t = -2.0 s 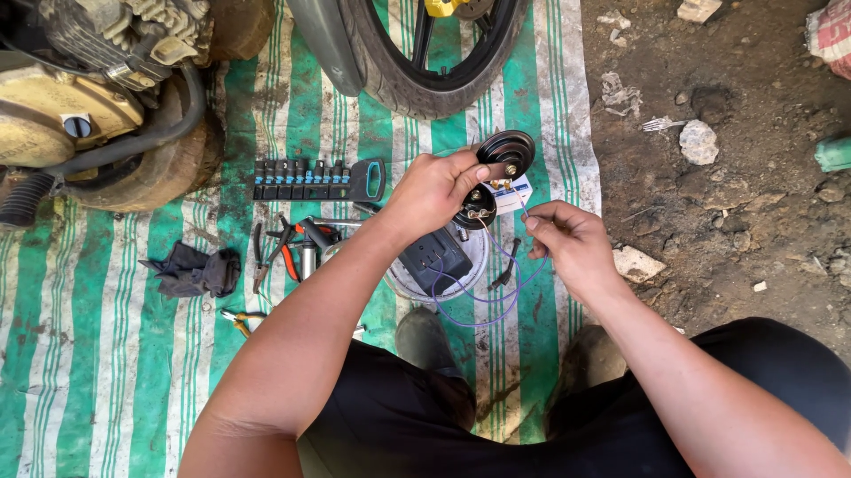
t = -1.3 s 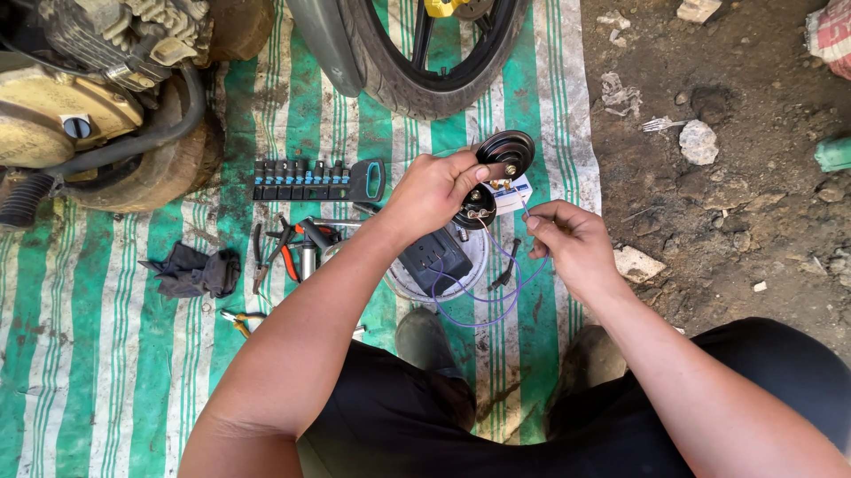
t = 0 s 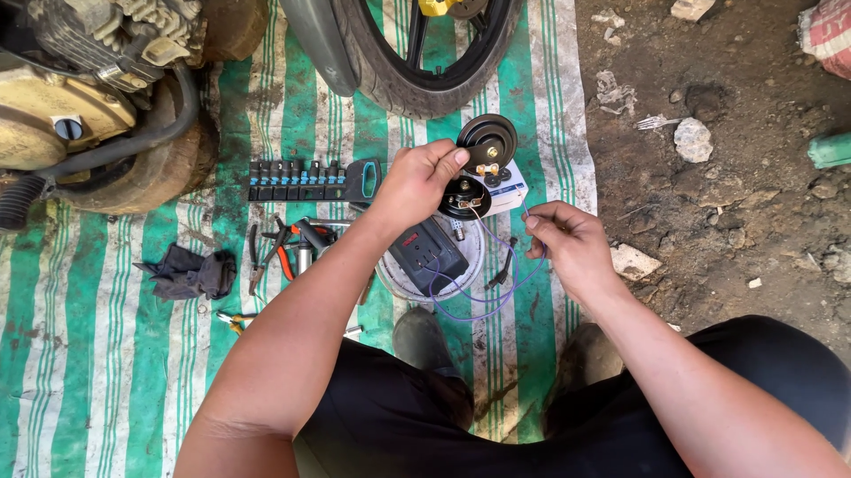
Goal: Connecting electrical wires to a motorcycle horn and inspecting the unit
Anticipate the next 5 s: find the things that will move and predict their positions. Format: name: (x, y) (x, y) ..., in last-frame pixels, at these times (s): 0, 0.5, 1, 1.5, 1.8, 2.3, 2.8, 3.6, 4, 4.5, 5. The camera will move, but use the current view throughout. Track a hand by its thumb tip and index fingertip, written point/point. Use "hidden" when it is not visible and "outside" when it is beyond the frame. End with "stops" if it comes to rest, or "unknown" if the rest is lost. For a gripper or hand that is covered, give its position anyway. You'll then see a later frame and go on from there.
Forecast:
pair of black disc horns: (476, 169) (487, 179) (485, 179) (487, 180) (487, 180) (487, 180) (486, 180) (451, 143) (472, 131) (472, 137) (475, 143)
purple wire: (495, 313) (497, 316) (497, 318) (497, 318) (497, 318) (497, 318) (496, 317) (507, 295) stops
purple wire: (504, 293) (506, 294) (504, 295) (505, 295) (504, 295) (504, 295) (503, 295) (483, 251) (504, 268) (505, 271) (508, 275)
left hand: (463, 152)/(458, 177) (491, 164)/(477, 186) (491, 168)/(477, 189) (491, 169)/(475, 191) (491, 170)/(475, 190) (491, 170)/(475, 190) (491, 169)/(478, 189) (421, 111)/(428, 142) (447, 109)/(456, 142) (452, 123)/(456, 152) (459, 129)/(458, 158)

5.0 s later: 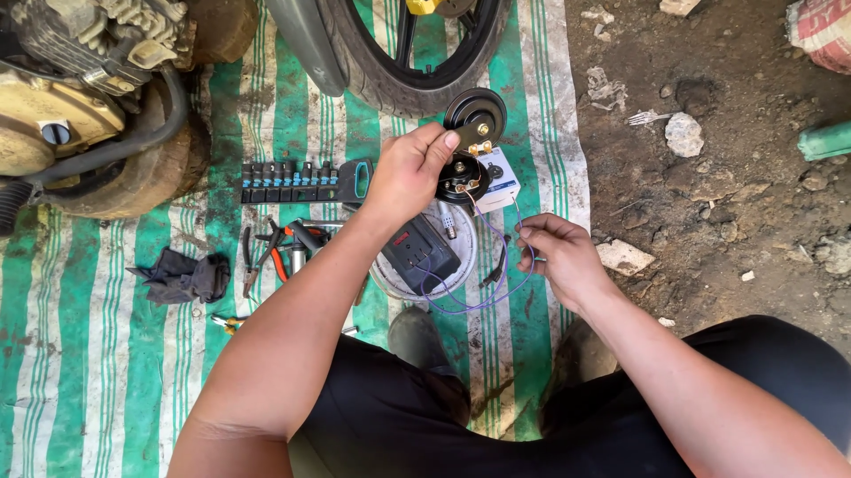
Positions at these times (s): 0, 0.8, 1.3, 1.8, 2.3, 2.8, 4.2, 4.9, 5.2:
pair of black disc horns: (467, 146) (479, 182) (479, 182) (480, 177) stops
purple wire: (501, 297) (490, 315) stops
purple wire: (501, 278) (498, 295) stops
left hand: (451, 133)/(450, 162) (479, 174)/(459, 189) (480, 176)/(458, 191) (481, 167)/(465, 186) (483, 167)/(469, 188) (483, 168)/(469, 187) (482, 169)/(466, 188) (479, 167)/(464, 188) (476, 164)/(461, 184)
right hand: (522, 231)/(518, 228) (517, 226)/(511, 226) (518, 226)/(512, 226) (511, 232)/(506, 230) (506, 239)/(499, 237) stops

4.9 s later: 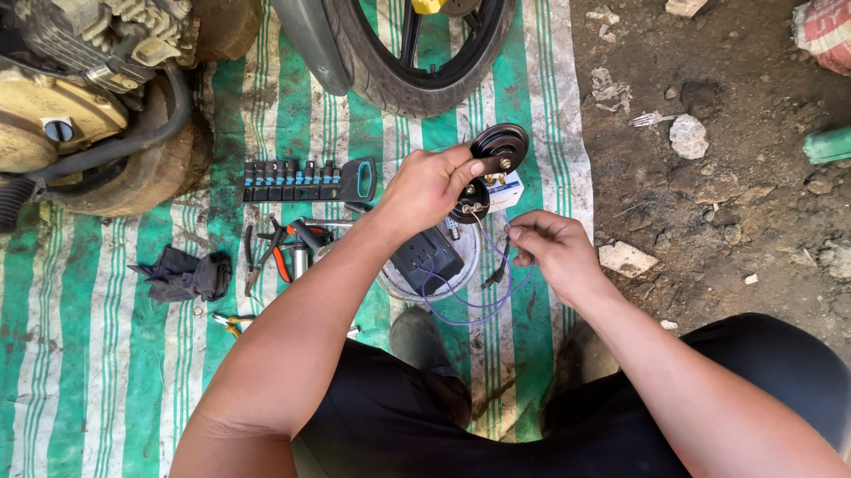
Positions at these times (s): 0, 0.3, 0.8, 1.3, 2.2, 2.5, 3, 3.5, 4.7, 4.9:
left hand: (484, 165)/(469, 186) (481, 161)/(466, 182) (477, 155)/(467, 178) (474, 156)/(468, 179) (475, 154)/(471, 177) (475, 155)/(472, 178) (475, 155)/(472, 177) (468, 153)/(465, 176) (473, 157)/(467, 181) (473, 157)/(467, 181)
right hand: (513, 231)/(507, 229) (510, 235)/(504, 233) (512, 233)/(507, 231) (512, 232)/(506, 229) (512, 232)/(507, 229) (512, 232)/(507, 229) (513, 232)/(507, 229) (529, 218)/(523, 217) stops

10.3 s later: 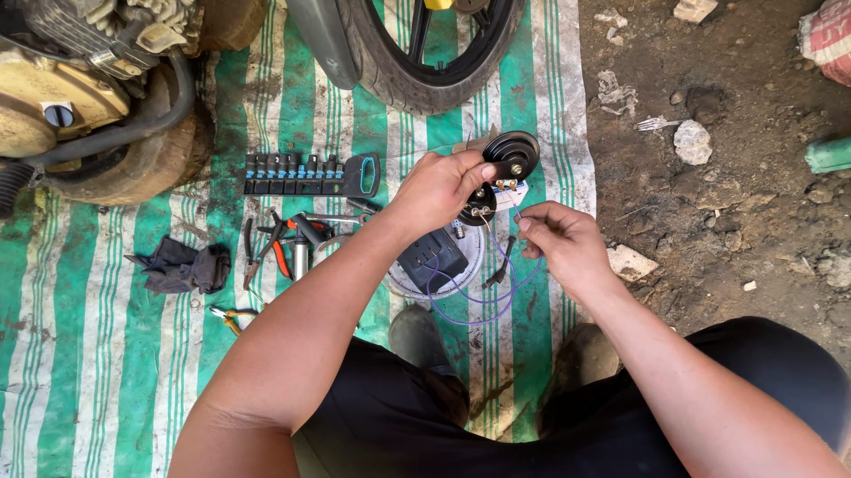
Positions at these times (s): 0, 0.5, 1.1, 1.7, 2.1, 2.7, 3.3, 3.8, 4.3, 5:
pair of black disc horns: (493, 178) (486, 173) (486, 172) (489, 176) (488, 177) (488, 175) (470, 148) (484, 134) (501, 121) (513, 108)
purple wire: (507, 293) (506, 291) (505, 292) (506, 294) (506, 294) (506, 292) (501, 284) (492, 277) (496, 266) (501, 278)
left hand: (495, 166)/(480, 188) (486, 161)/(475, 181) (483, 160)/(473, 182) (492, 163)/(479, 186) (491, 163)/(481, 184) (491, 162)/(478, 185) (456, 134)/(456, 158) (459, 119)/(466, 147) (468, 118)/(479, 144) (503, 114)/(494, 133)
right hand: (523, 223)/(519, 220) (533, 218)/(529, 214) (530, 218)/(525, 216) (526, 220)/(523, 218) (526, 220)/(522, 218) (535, 217)/(530, 215) (521, 238)/(516, 235) (543, 225)/(542, 246) (574, 198)/(570, 192) (523, 210)/(513, 228)

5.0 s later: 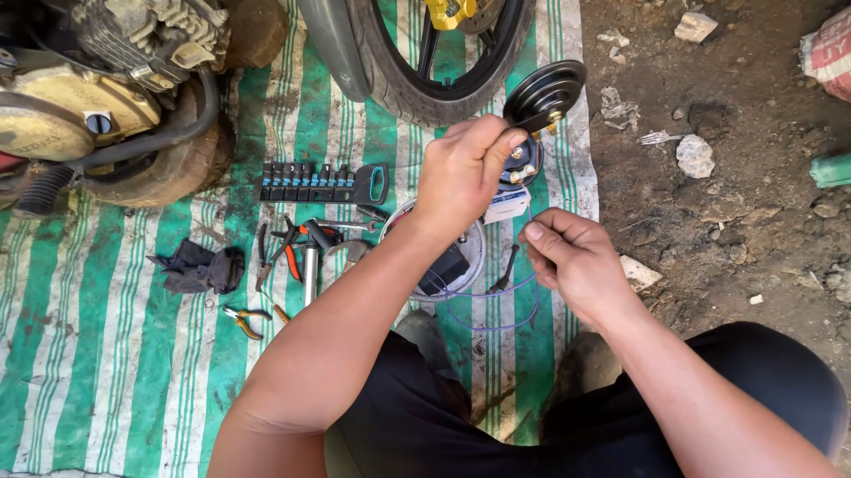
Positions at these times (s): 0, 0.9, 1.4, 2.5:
pair of black disc horns: (529, 125) (424, 86) (443, 87) (474, 108)
purple wire: (512, 288) (464, 358) (471, 348) (543, 235)
left hand: (520, 130)/(511, 148) (394, 86)/(405, 108) (414, 85)/(424, 103) (450, 104)/(455, 122)
right hand: (534, 223)/(525, 240) (510, 375)/(496, 377) (520, 348)/(501, 348) (636, 244)/(635, 230)

